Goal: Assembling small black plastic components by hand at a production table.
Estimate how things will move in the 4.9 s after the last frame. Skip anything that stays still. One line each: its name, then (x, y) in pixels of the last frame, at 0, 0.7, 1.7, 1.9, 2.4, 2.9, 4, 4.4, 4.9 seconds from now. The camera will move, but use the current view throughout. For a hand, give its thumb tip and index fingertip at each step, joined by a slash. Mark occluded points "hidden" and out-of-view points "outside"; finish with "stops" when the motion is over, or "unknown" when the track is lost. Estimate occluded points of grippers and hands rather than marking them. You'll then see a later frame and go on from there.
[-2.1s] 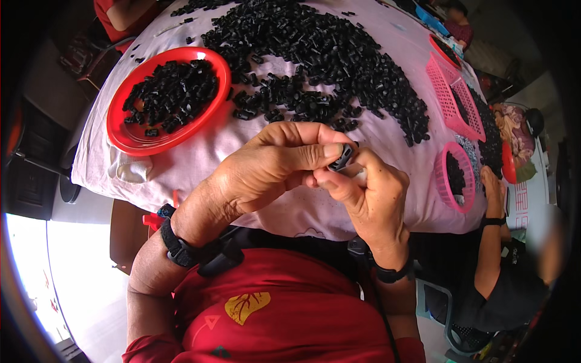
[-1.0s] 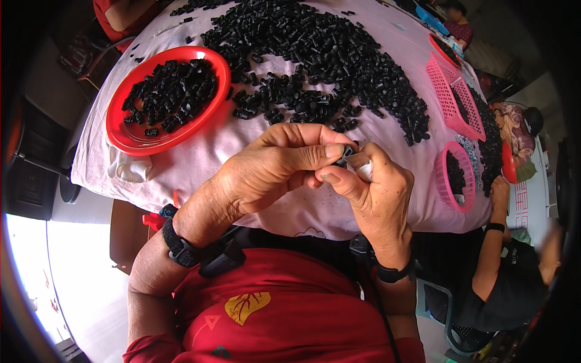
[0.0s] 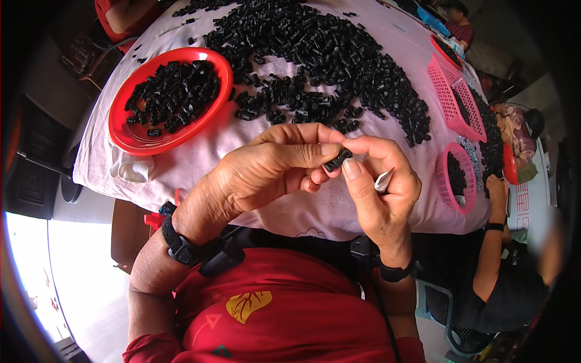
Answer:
small blade with white-wrapped handle: (383, 180) (372, 169) (364, 167) (361, 170) (384, 168) (384, 161) (359, 148) (362, 156) (369, 159)
small black plastic clip: (338, 161) (343, 149) (344, 153) (343, 151) (340, 158) (272, 79) hidden hidden hidden
small black plastic clip: hidden hidden hidden hidden hidden hidden hidden (326, 138) (340, 142)
left hand: (333, 147)/(347, 147) (333, 139)/(349, 142) (335, 149)/(354, 149) (337, 147)/(354, 146) (330, 148)/(352, 146) (260, 78)/(275, 80) (290, 128)/(289, 121) (313, 125)/(335, 134) (325, 131)/(339, 134)
right hand: (346, 162)/(350, 144) (330, 170)/(359, 162) (321, 177)/(357, 167) (321, 170)/(350, 168) (345, 153)/(364, 159) (357, 146)/(371, 147) (350, 150)/(355, 149) (338, 153)/(351, 151) (343, 156)/(355, 152)

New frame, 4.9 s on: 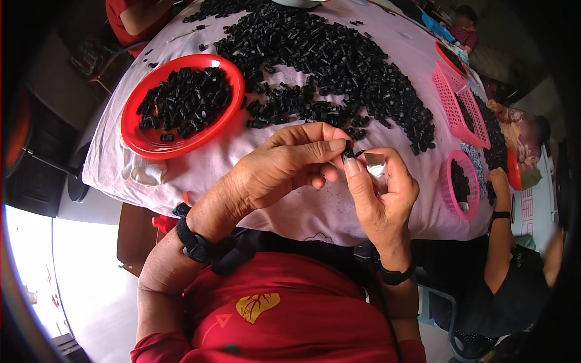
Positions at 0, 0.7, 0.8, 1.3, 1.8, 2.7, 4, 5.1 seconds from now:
small black plastic clip: (348, 151) (354, 150) (350, 149) (349, 154) (351, 157) (350, 161) (344, 159) (351, 162)
left hand: (334, 140)/(347, 143) (342, 146)/(356, 145) (339, 142)/(350, 143) (336, 150)/(351, 142) (337, 153)/(350, 148) (338, 156)/(350, 151) (333, 145)/(345, 147) (344, 155)/(361, 153)
right hand: (350, 164)/(362, 160) (358, 159)/(355, 158) (358, 158)/(357, 156) (338, 165)/(358, 162) (337, 168)/(357, 164) (334, 172)/(362, 170) (348, 168)/(356, 151) (329, 182)/(362, 170)

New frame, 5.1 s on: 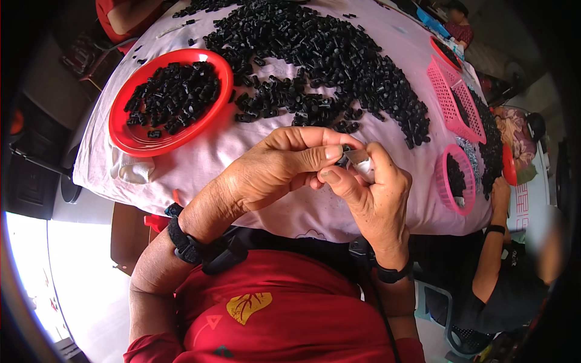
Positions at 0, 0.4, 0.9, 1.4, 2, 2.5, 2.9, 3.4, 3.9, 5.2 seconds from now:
small blade with white-wrapped handle: (362, 164) (362, 165) (361, 165) (360, 167) (368, 168) (365, 168) (363, 168) (358, 169) (392, 168) (387, 182)
small black plastic clip: (344, 156) (345, 156) (345, 157) (345, 158) (342, 154) (342, 156) (343, 155) (343, 154) (344, 163) (349, 145)
left hand: (336, 148)/(354, 147) (337, 149)/(354, 150) (338, 149)/(354, 147) (337, 151)/(352, 148) (327, 143)/(350, 143) (331, 145)/(352, 146) (331, 145)/(351, 147) (330, 145)/(350, 145) (336, 153)/(349, 151) (339, 144)/(351, 134)
right hand: (320, 177)/(355, 165) (321, 177)/(355, 166) (324, 172)/(351, 162) (323, 173)/(352, 163) (327, 171)/(355, 165) (321, 181)/(355, 167) (321, 177)/(356, 168) (322, 172)/(350, 167) (362, 154)/(364, 150) (353, 161)/(363, 151)

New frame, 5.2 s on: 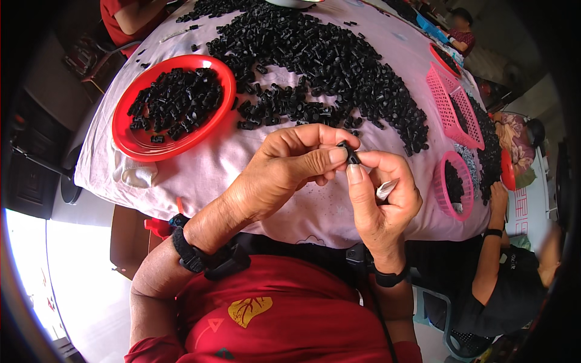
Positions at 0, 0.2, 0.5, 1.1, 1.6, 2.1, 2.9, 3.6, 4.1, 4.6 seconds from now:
small blade with white-wrapped handle: (386, 189) (380, 192) (372, 181) (356, 179) (364, 174) (364, 171) (363, 175) stops
small black plastic clip: (350, 153) (346, 153) (346, 160) (339, 159) hidden hidden hidden hidden hidden hidden
small black plastic clip: hidden hidden hidden hidden hidden hidden (329, 149) (344, 168) stops
left hand: (340, 153)/(351, 143) (337, 147)/(353, 141) (340, 153)/(359, 148) (334, 148)/(351, 148) (174, 80)/(192, 76) (276, 124)/(280, 108) (319, 139)/(338, 141) (335, 158)/(353, 157) (337, 162)/(354, 159) (338, 162)/(353, 161)
right hand: (353, 169)/(362, 159) (345, 173)/(359, 162) (336, 175)/(358, 172) (323, 177)/(342, 176) (337, 164)/(356, 174) (338, 164)/(355, 166) (326, 172)/(352, 170) (318, 187)/(355, 174) stops

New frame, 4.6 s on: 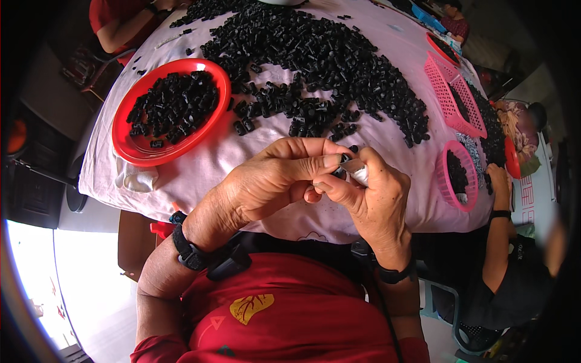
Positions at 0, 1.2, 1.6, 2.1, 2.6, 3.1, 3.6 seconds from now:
small blade with white-wrapped handle: (358, 172) (374, 176) (384, 179) (365, 187) (368, 173) (361, 171) (360, 172)
small black plastic clip: (341, 166) (336, 164) (343, 150) (342, 149) (338, 155) (341, 159) hidden
left hand: (333, 157)/(349, 155) (330, 153)/(345, 150) (322, 134)/(338, 140) (327, 143)/(344, 140) (325, 147)/(344, 148) (333, 155)/(347, 155) unknown
right hand: (313, 185)/(353, 171) (329, 181)/(359, 160) (348, 163)/(358, 150) (335, 169)/(350, 158) (326, 174)/(356, 164) (318, 181)/(353, 166) (317, 181)/(350, 169)

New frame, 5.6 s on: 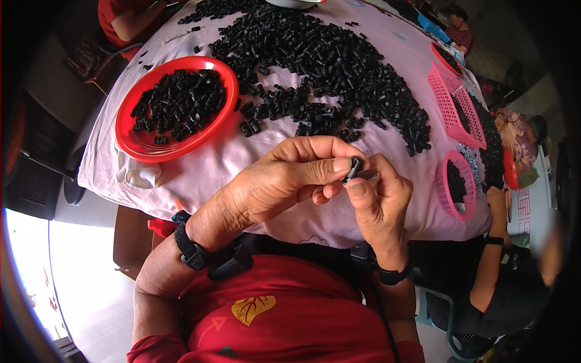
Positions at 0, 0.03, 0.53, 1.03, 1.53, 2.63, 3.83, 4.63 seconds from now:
small blade with white-wrapped handle: (369, 177) (369, 177) (370, 179) (370, 179) (365, 182) (394, 184) (384, 184) (378, 174)
left hand: (344, 160)/(362, 162) (344, 161)/(361, 163) (346, 165)/(361, 163) (344, 165)/(358, 164) (345, 164)/(357, 167) (343, 166)/(354, 167) (280, 139)/(277, 131) (332, 158)/(340, 148)
right hand: (346, 178)/(360, 180) (341, 180)/(359, 180) (327, 192)/(364, 179) (329, 189)/(363, 177) (330, 187)/(357, 178) (364, 164)/(364, 161) (354, 162)/(361, 171) (348, 160)/(349, 150)

